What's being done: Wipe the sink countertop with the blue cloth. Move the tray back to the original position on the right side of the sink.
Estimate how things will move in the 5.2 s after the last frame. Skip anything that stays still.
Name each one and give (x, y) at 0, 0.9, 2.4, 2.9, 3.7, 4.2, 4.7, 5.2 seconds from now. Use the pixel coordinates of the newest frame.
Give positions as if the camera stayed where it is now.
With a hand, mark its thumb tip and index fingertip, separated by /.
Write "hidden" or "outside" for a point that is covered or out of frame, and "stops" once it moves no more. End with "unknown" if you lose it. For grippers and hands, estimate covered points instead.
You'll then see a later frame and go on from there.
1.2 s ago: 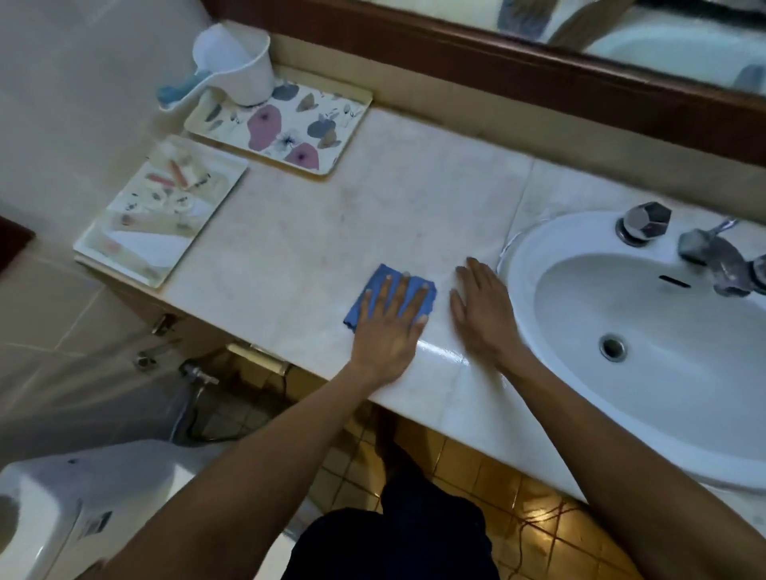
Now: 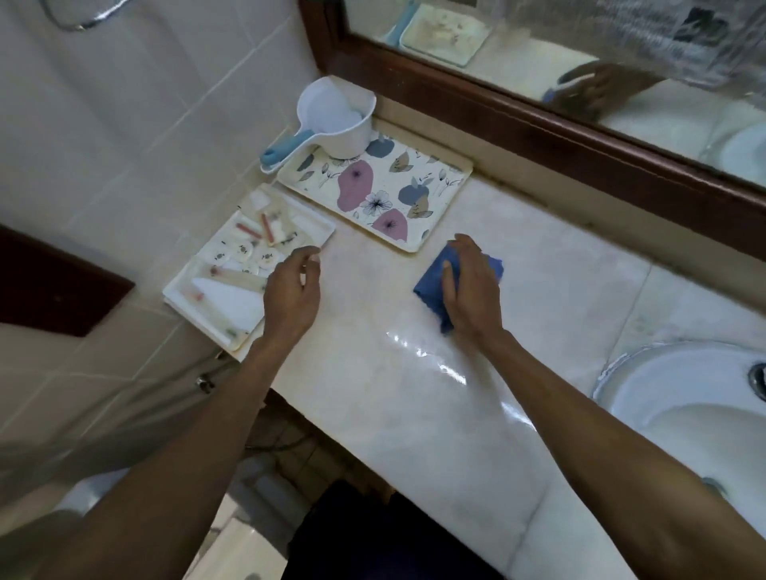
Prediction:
white tray of toiletries: (248, 265) (252, 279) (744, 486) outside outside outside outside outside
left hand: (312, 257)/(318, 250) (196, 326)/(171, 297) (617, 468)/(636, 394) outside outside outside outside outside
right hand: (451, 264)/(454, 244) (293, 244)/(325, 219) outside outside outside outside outside outside

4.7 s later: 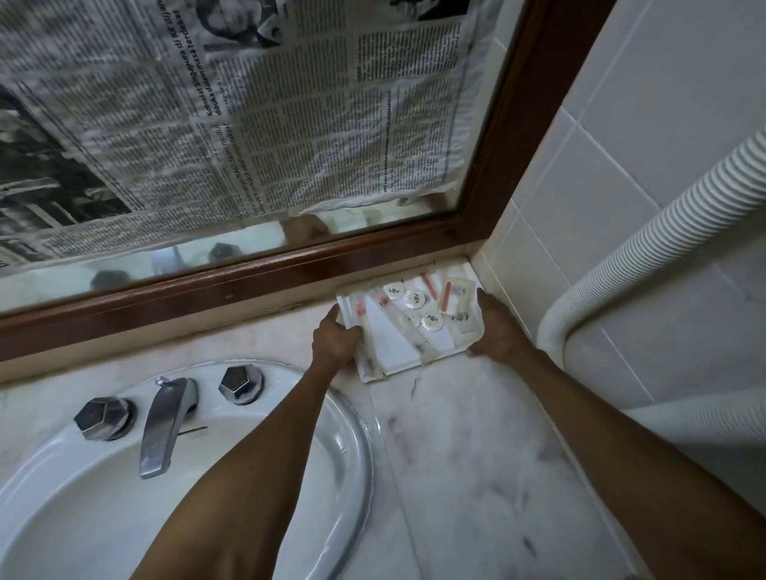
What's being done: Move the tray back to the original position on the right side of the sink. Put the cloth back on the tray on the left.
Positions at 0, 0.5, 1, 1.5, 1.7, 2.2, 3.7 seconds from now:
white tray of toiletries: (413, 321) (415, 305) (415, 305) (415, 305) hidden hidden hidden
left hand: (358, 328)/(340, 307) (320, 334)/(315, 316) (33, 482)/(53, 453) outside outside outside outside
right hand: (464, 354)/(487, 293) (417, 351)/(426, 308) (128, 404)/(141, 372) outside outside outside outside

